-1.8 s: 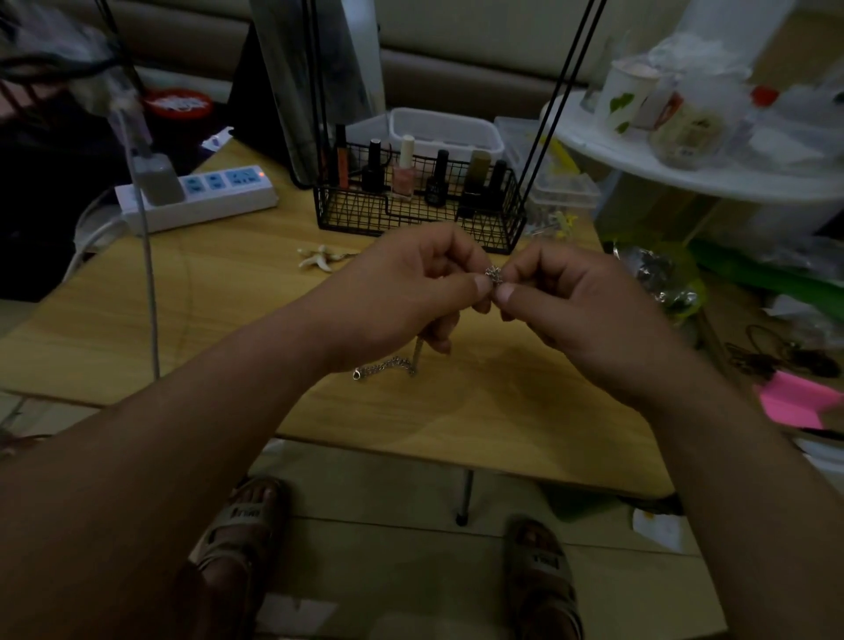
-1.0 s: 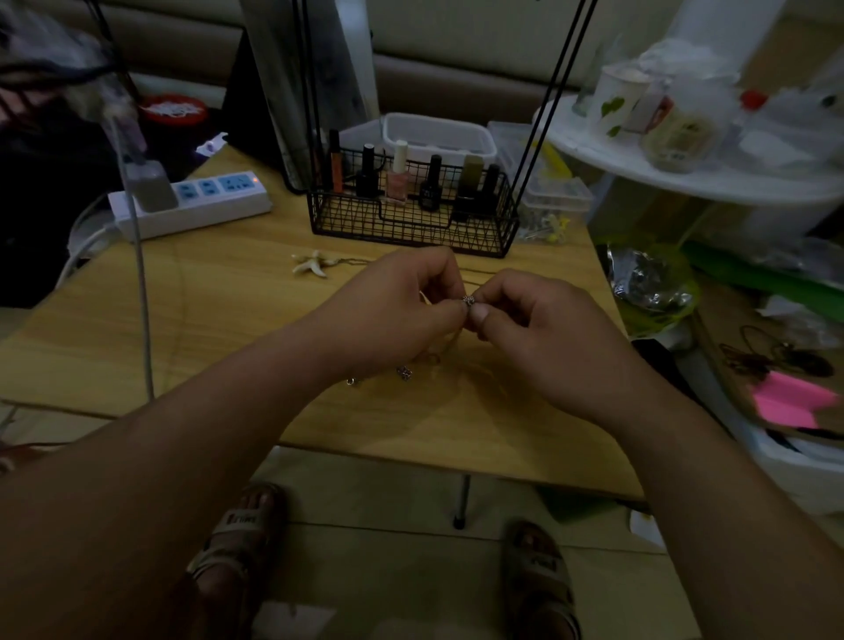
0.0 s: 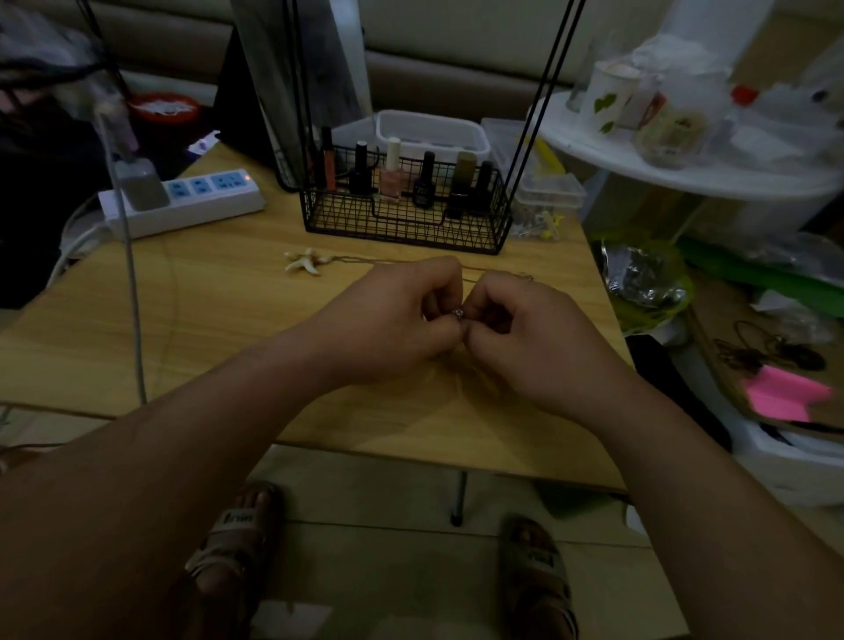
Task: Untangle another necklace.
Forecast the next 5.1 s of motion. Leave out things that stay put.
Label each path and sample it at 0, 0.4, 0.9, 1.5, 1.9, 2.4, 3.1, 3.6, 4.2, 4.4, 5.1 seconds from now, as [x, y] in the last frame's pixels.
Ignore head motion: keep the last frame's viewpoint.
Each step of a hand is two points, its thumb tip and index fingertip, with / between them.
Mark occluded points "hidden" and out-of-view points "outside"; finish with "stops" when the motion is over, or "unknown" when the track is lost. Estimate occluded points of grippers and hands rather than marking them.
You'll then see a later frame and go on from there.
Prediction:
silver chain necklace with dark oval pendant: [459, 315] [465, 314] [460, 320] [453, 302] [491, 280] [476, 295] [454, 287] [455, 308] [451, 312] [446, 314] [449, 297]
left hand: [459, 327]/[451, 318] [460, 311]/[461, 311] [460, 319]/[457, 314] [457, 293]/[443, 286] [476, 263]/[477, 274] [470, 281]/[468, 294] [443, 283]/[442, 270] [455, 277]/[451, 278] [444, 281]/[441, 288] [442, 289]/[442, 294] [448, 287]/[448, 285]
right hand: [459, 328]/[464, 327] [463, 321]/[467, 321] [459, 321]/[464, 319] [458, 295]/[459, 295] [502, 264]/[488, 271] [485, 267]/[479, 282] [471, 282]/[464, 287] [471, 282]/[462, 290] [459, 291]/[448, 302] [455, 294]/[453, 301] [461, 279]/[453, 290]

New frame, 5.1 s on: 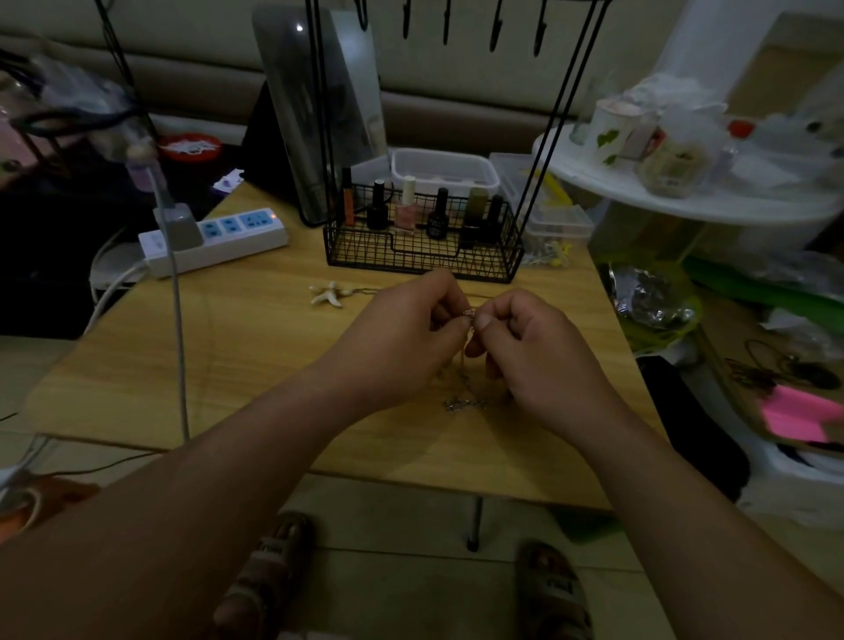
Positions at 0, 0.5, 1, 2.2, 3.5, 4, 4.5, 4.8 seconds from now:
silver chain necklace with dark oval pendant: [470, 330] [475, 329] [481, 341] [478, 347] [487, 340] [487, 340] [476, 342] [478, 342]
left hand: [468, 320]/[468, 319] [472, 320]/[467, 324] [480, 326]/[470, 326] [479, 332]/[471, 338] [480, 334]/[479, 330] [482, 334]/[480, 329] [471, 319]/[470, 320] [472, 329]/[465, 323]
right hand: [480, 312]/[473, 323] [482, 323]/[476, 319] [485, 324]/[481, 323] [487, 330]/[485, 334] [498, 310]/[482, 327] [496, 314]/[478, 332] [490, 320]/[481, 324] [487, 329]/[479, 328]

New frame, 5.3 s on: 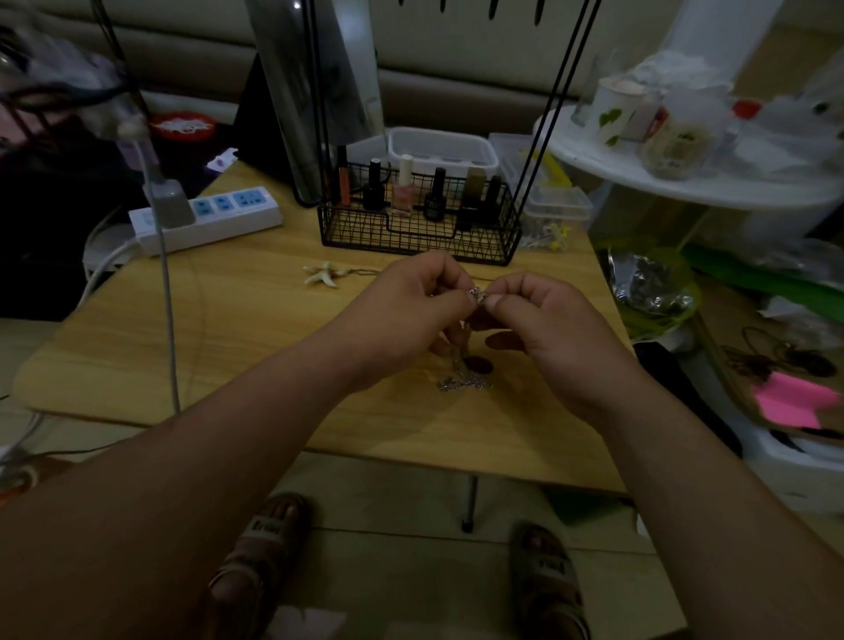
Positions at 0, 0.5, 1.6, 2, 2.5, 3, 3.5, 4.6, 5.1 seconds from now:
silver chain necklace with dark oval pendant: [471, 321] [473, 319] [474, 321] [472, 315] [473, 315] [451, 312] [497, 293] [486, 283] [499, 281]
left hand: [469, 300]/[469, 301] [472, 309]/[466, 301] [471, 311]/[474, 309] [475, 302]/[467, 305] [475, 304]/[462, 303] [435, 277]/[427, 276] [446, 278]/[446, 294] [453, 296]/[466, 276] [467, 294]/[476, 307]
right hand: [489, 299]/[478, 303] [490, 301]/[484, 309] [484, 305]/[478, 316] [494, 293]/[480, 303] [488, 293]/[495, 285] [496, 307]/[503, 333] [563, 253]/[573, 284] [526, 274]/[522, 295] [536, 255]/[519, 264]

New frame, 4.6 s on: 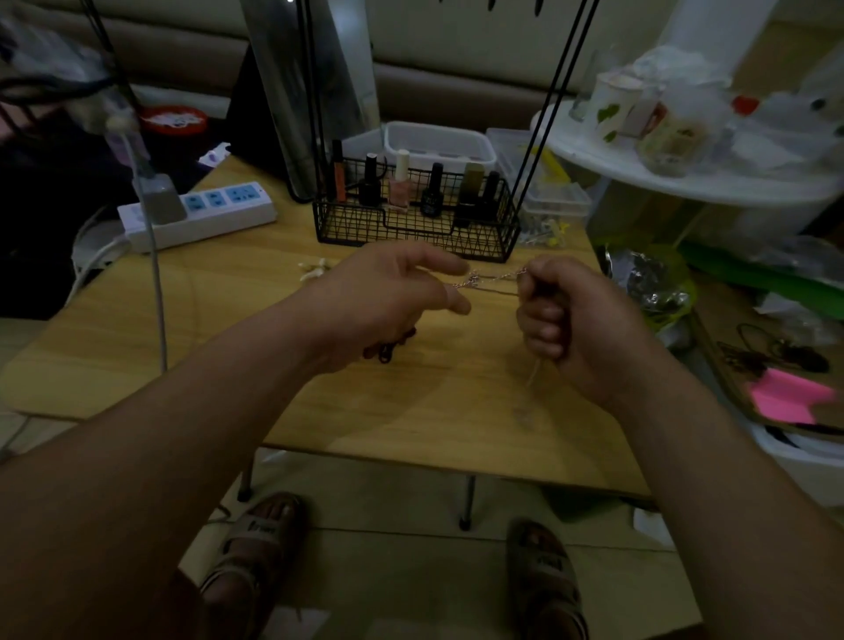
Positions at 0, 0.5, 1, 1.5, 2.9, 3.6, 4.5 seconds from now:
silver chain necklace with dark oval pendant: [485, 280] [499, 278] [500, 290] [482, 288] [494, 300] [475, 311] [480, 317]
left hand: [452, 293]/[466, 273] [466, 291]/[476, 305] [476, 298]/[478, 307] [466, 279]/[481, 288] [472, 298]/[477, 305] [472, 306]/[465, 306] [472, 311]/[464, 319]
right hand: [526, 271]/[523, 292] [537, 251]/[519, 260] [518, 268]/[519, 272] [502, 294]/[497, 271] [509, 275]/[500, 297] [485, 302]/[479, 306] [491, 301]/[488, 308]

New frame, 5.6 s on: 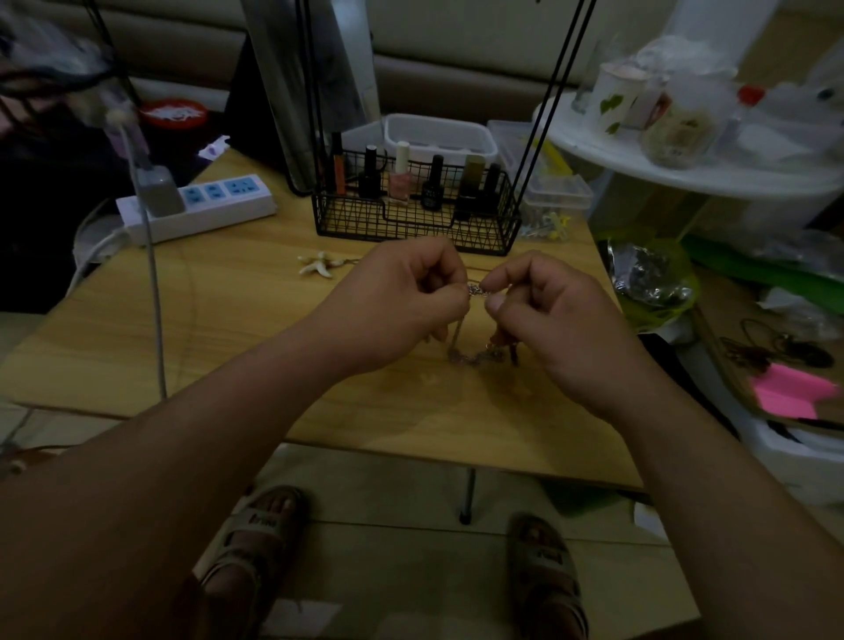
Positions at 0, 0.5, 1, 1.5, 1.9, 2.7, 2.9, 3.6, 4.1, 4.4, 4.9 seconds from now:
silver chain necklace with dark oval pendant: [473, 293] [471, 300] [463, 321] [461, 322] [463, 319] [462, 306] [462, 304] [479, 308] [486, 295] [481, 301] [487, 289]
right hand: [488, 297]/[482, 289] [490, 283]/[478, 288] [491, 278]/[477, 277] [472, 301]/[470, 297] [470, 314]/[466, 306] [453, 316]/[476, 301] [463, 309]/[467, 302] [489, 292]/[486, 294] [501, 288]/[493, 290] [490, 292]/[471, 300] [504, 269]/[492, 286]

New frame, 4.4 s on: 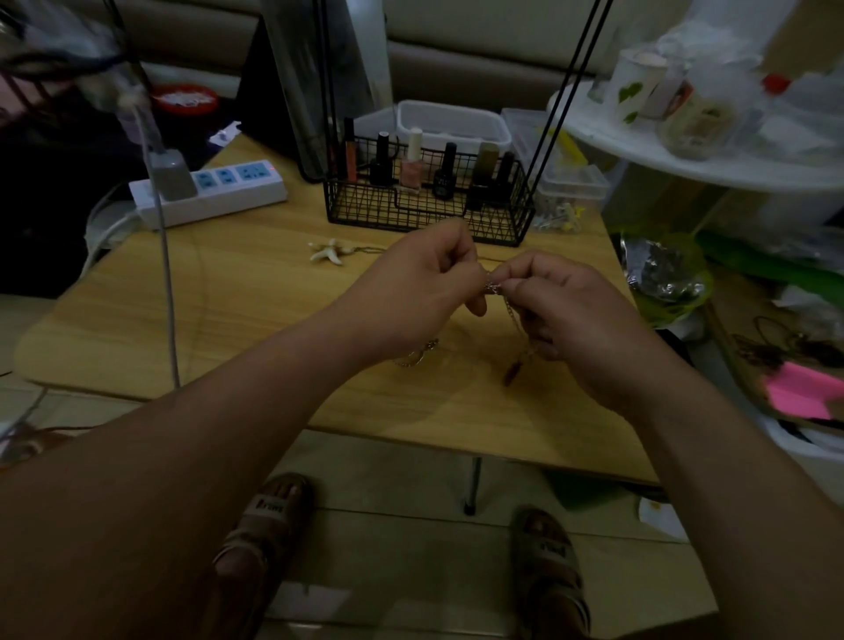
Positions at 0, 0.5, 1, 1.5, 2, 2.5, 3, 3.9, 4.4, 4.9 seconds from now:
silver chain necklace with dark oval pendant: [494, 290] [501, 278] [500, 273] [512, 269] [510, 284] [502, 284] [505, 284] [521, 284] [522, 283] [516, 303]
left hand: [476, 270]/[469, 279] [480, 280]/[482, 284] [485, 266]/[488, 285] [502, 278]/[499, 266] [494, 278]/[493, 291] [488, 273]/[491, 282] [472, 260]/[479, 273] [475, 243]/[472, 270] [469, 265]/[460, 283] [498, 304]/[494, 313]
right hand: [504, 281]/[485, 288] [519, 257]/[506, 275] [506, 268]/[496, 278] [521, 263]/[512, 265] [507, 269]/[502, 286] [513, 270]/[507, 286] [500, 299]/[505, 309] [513, 298]/[517, 306] [544, 288]/[526, 296] [531, 302]/[521, 288]

